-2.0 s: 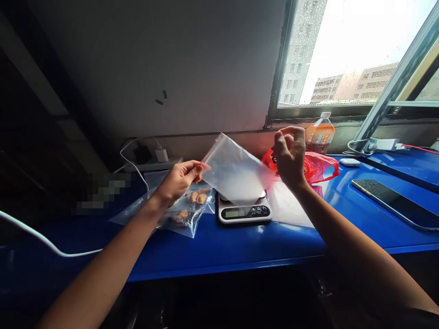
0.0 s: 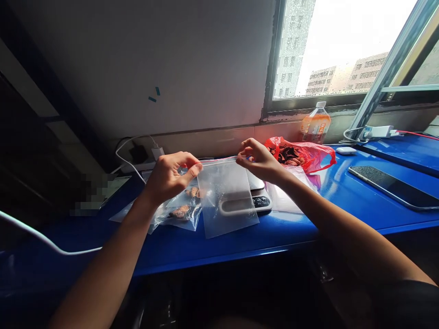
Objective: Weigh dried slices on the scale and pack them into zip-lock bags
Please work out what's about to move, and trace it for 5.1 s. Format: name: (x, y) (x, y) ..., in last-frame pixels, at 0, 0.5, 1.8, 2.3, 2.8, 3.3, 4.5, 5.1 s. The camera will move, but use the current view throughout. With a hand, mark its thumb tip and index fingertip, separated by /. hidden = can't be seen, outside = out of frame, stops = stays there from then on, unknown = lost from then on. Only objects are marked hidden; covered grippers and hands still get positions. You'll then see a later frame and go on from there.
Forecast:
empty clear zip-lock bag: (227, 196) (232, 188) (296, 187) stops
zip-lock bag with dried slice: hidden hidden (177, 174) (203, 160) (211, 173) (215, 178) (229, 191) (229, 192)
left hand: (199, 166)/(200, 172) (203, 167)/(204, 174) (175, 177)/(172, 165) (182, 151)/(191, 146) (187, 157)/(194, 154) (202, 167)/(203, 156) (232, 186)/(232, 192) (227, 189)/(224, 195)
right hand: (237, 160)/(243, 152) (249, 152)/(252, 143) unknown

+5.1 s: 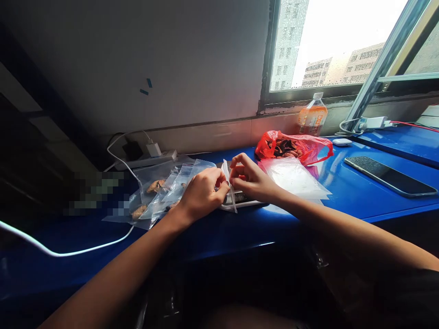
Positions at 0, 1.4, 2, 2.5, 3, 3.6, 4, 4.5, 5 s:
zip-lock bag with dried slice: (228, 186) (224, 188) (227, 192) (229, 190) (231, 192) (234, 197) stops
left hand: (225, 182)/(223, 188) (233, 177)/(225, 193) (227, 189)/(226, 199) (228, 182)/(224, 196) (230, 183)/(227, 199) (232, 185)/(231, 203) stops
right hand: (233, 184)/(233, 171) (224, 186)/(232, 170) (233, 190)/(244, 196) (233, 184)/(236, 194) (234, 185)/(237, 197) (234, 188)/(238, 201) (235, 188)/(241, 202) stops

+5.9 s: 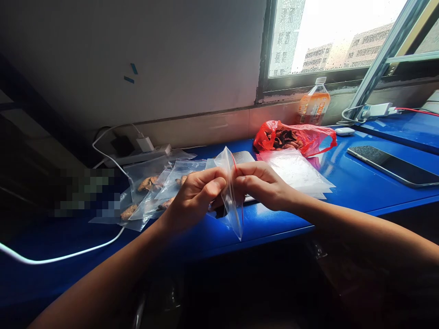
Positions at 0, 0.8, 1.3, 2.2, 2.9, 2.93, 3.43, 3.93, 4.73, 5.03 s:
zip-lock bag with dried slice: (230, 193) (228, 183) (228, 180) (226, 176) (220, 183) (220, 183) (219, 182) (189, 140) (182, 143) (191, 142)
left hand: (225, 181)/(220, 198) (220, 177)/(210, 193) (219, 177)/(211, 192) (214, 175)/(206, 189) (205, 183)/(198, 193) (205, 184)/(198, 193) (219, 172)/(209, 177) (186, 120)/(187, 120) (157, 124)/(161, 122) (158, 120)/(162, 121)
right hand: (235, 186)/(238, 195) (235, 180)/(248, 184) (242, 175)/(253, 183) (249, 172)/(257, 182) (256, 174)/(264, 178) (257, 175)/(264, 178) (241, 171)/(245, 180) (233, 145)/(230, 147) (224, 158)/(228, 146) (227, 155)/(221, 156)

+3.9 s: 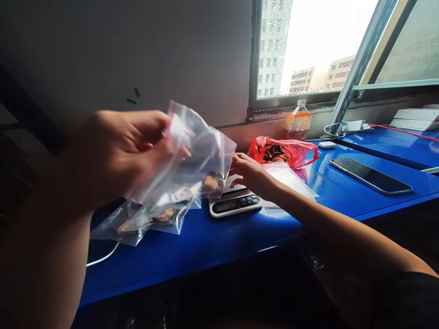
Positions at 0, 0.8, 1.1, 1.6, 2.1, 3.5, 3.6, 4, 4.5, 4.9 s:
zip-lock bag with dried slice: (189, 160) (181, 160) (190, 160) (199, 164) (202, 163) (210, 188) (212, 185) (219, 178) (218, 191) (218, 194)
left hand: (187, 145)/(187, 144) (160, 144)/(163, 142) (162, 142)/(165, 142) (172, 170)/(160, 159) (191, 192)/(182, 159) (193, 184)/(189, 180) (189, 185)/(191, 185) (193, 193)/(200, 194) (202, 214)/(210, 202) (199, 211)/(215, 201)
right hand: (227, 161)/(224, 162) (219, 173)/(223, 161) (222, 170)/(217, 171) (230, 159)/(232, 162) (232, 157)/(235, 161) (221, 199)/(206, 156) (221, 200)/(209, 153) (226, 201)/(218, 149) (225, 209)/(208, 167) (229, 217)/(203, 175)

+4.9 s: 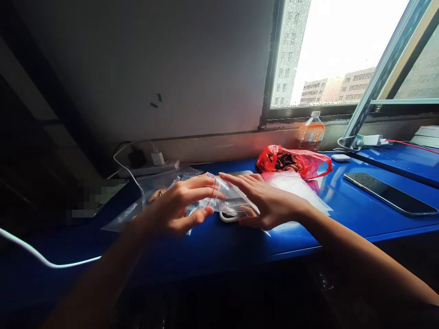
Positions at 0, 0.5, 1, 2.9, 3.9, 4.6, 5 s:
empty clear zip-lock bag: (300, 189) (300, 189) (300, 189) (297, 96) (218, 146) (214, 165) (218, 198)
zip-lock bag with dried slice: (232, 197) (228, 217) (226, 215) hidden hidden hidden hidden
left hand: (214, 212)/(228, 203) (208, 196)/(213, 186) (210, 180)/(217, 184) (210, 190)/(216, 178) (197, 167)/(195, 171) (174, 157)/(177, 165) (192, 165)/(192, 177)
right hand: (240, 221)/(218, 177) (247, 231)/(215, 184) (256, 242)/(268, 181) (321, 98)/(315, 96) (242, 168)/(243, 157) (244, 163)/(265, 175) (243, 168)/(246, 181)

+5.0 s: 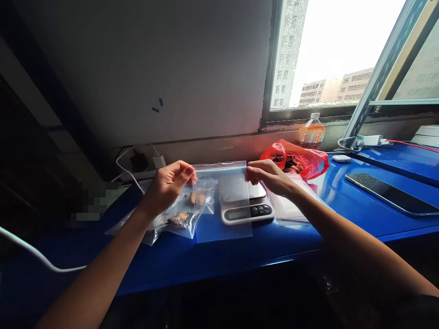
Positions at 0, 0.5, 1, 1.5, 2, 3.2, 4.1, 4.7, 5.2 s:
empty clear zip-lock bag: (222, 201) (227, 209) (228, 212) (229, 212) (232, 213) (235, 219) (238, 225) (236, 221) (241, 225)
left hand: (195, 168)/(194, 180) (199, 175)/(199, 185) (200, 179)/(199, 184) (199, 178)/(198, 184) (206, 180)/(203, 183) (211, 184)/(208, 186) (215, 189)/(213, 190) (212, 186)/(210, 187) (215, 190)/(214, 191)
right hand: (245, 170)/(248, 183) (245, 171)/(249, 185) (248, 175)/(248, 182) (247, 176)/(247, 182) (245, 174)/(245, 176) (238, 177)/(239, 180) (234, 184)/(235, 184) (237, 180)/(237, 181) (238, 183)/(238, 184)

